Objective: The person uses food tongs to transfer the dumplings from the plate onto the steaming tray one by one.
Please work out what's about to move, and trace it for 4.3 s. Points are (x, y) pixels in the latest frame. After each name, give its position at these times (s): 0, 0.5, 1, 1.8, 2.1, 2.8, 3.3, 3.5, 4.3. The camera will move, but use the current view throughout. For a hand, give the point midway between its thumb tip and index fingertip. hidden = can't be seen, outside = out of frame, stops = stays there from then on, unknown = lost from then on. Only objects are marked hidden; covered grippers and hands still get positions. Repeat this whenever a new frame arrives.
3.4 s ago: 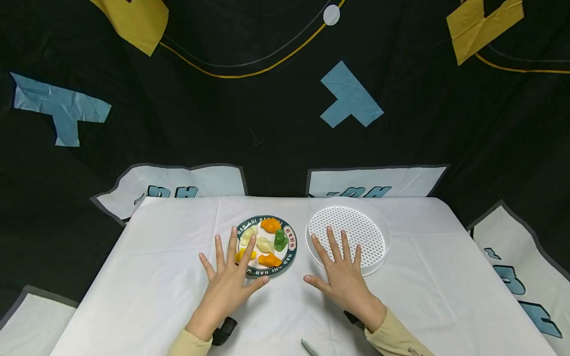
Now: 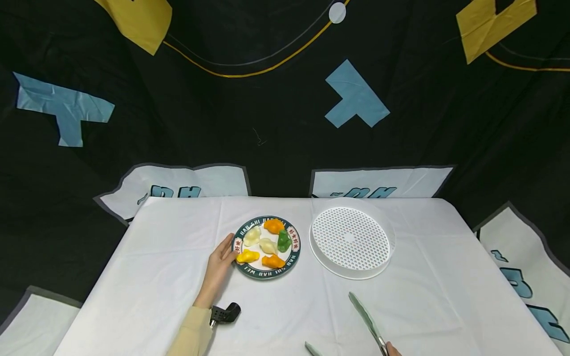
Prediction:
green and steel food tongs: (378, 338) (377, 337) (368, 332) (340, 306) (332, 294) (318, 277) (317, 270) (317, 269) (338, 246)
orange dumpling: (273, 261) (273, 261) (273, 261) (273, 261) (273, 261) (273, 261) (273, 261) (272, 262) (289, 237)

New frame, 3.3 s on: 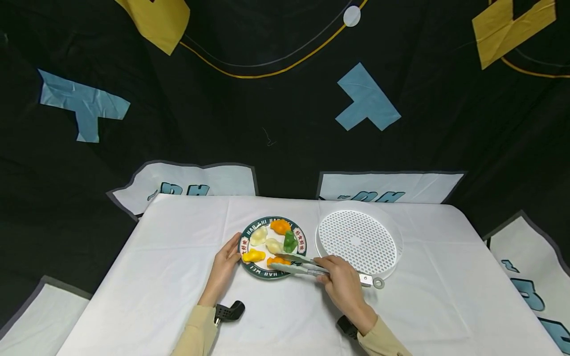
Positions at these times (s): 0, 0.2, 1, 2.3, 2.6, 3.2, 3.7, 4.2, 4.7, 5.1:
green and steel food tongs: (326, 271) (326, 271) (347, 248) (405, 235) (413, 237) (422, 241) (422, 242) (417, 241) (393, 240) (365, 243)
orange dumpling: (279, 261) (278, 262) (296, 238) (357, 219) (364, 221) (371, 225) stops
right hand: (308, 267) (309, 266) (331, 245) (389, 231) (396, 232) (402, 234) (400, 236) (395, 236) (374, 237) (347, 241)

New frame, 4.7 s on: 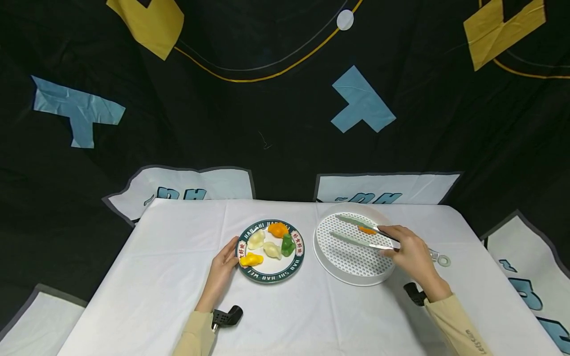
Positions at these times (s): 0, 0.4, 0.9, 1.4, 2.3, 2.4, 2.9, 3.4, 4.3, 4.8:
green and steel food tongs: (389, 241) (362, 245) (338, 248) (333, 244) (340, 244) (343, 244) (357, 238) (376, 235) (391, 235) (390, 236)
green dumpling: (289, 245) (289, 245) (289, 245) (289, 245) (292, 242) (294, 241) (308, 230) (327, 223) (345, 220) (346, 221)
right hand: (372, 239) (345, 243) (322, 245) (316, 243) (322, 242) (324, 242) (339, 235) (357, 231) (373, 231) (372, 231)

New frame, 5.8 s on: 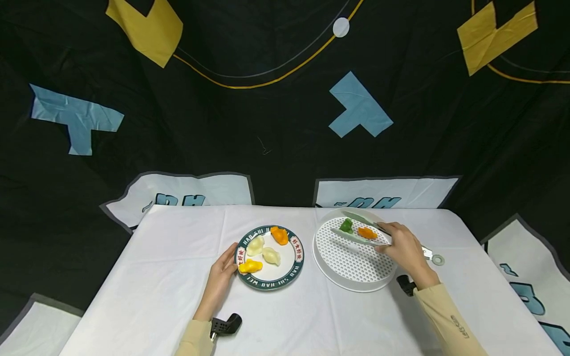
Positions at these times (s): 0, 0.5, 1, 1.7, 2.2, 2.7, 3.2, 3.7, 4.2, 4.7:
green and steel food tongs: (388, 239) (368, 242) (335, 261) (319, 265) (318, 266) (320, 264) (335, 258) (362, 255) (389, 257) (411, 263)
white dumpling: (271, 256) (271, 256) (271, 256) (271, 256) (271, 257) (272, 254) (284, 244) (310, 236) (337, 234) (358, 238)
right hand: (370, 235) (350, 240) (318, 257) (299, 262) (299, 264) (302, 260) (316, 254) (341, 249) (368, 250) (389, 256)

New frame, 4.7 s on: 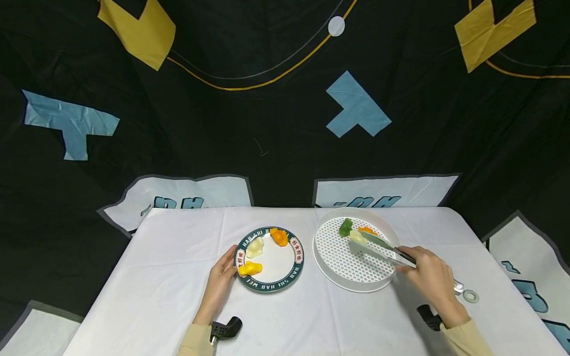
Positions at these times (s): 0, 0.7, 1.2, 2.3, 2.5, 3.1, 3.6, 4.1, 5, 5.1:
green and steel food tongs: (411, 263) (425, 268) (423, 267) (367, 266) (350, 267) (310, 274) (299, 271) (299, 271) (321, 267) (327, 265)
white dumpling: (358, 238) (370, 244) stops
yellow dumpling: (250, 268) (250, 268) (250, 268) (250, 268) (250, 268) (250, 268) (250, 268) (249, 267) (268, 257) (273, 255)
right hand: (389, 256) (401, 260) (399, 260) (346, 259) (329, 263) (292, 272) (281, 269) (281, 269) (303, 263) (308, 262)

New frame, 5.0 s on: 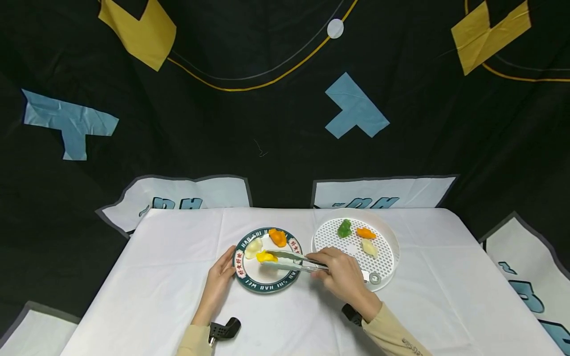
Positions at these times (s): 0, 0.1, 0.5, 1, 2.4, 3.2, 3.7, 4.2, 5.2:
green and steel food tongs: (320, 267) (326, 266) (352, 260) (373, 256) (375, 257) (351, 254) (324, 255) (316, 254) (317, 254)
yellow dumpling: (267, 257) (272, 255) (297, 243) (320, 234) (327, 234) stops
right hand: (302, 264) (307, 263) (332, 255) (353, 249) (354, 249) (332, 247) (305, 250) (298, 250) (298, 250)

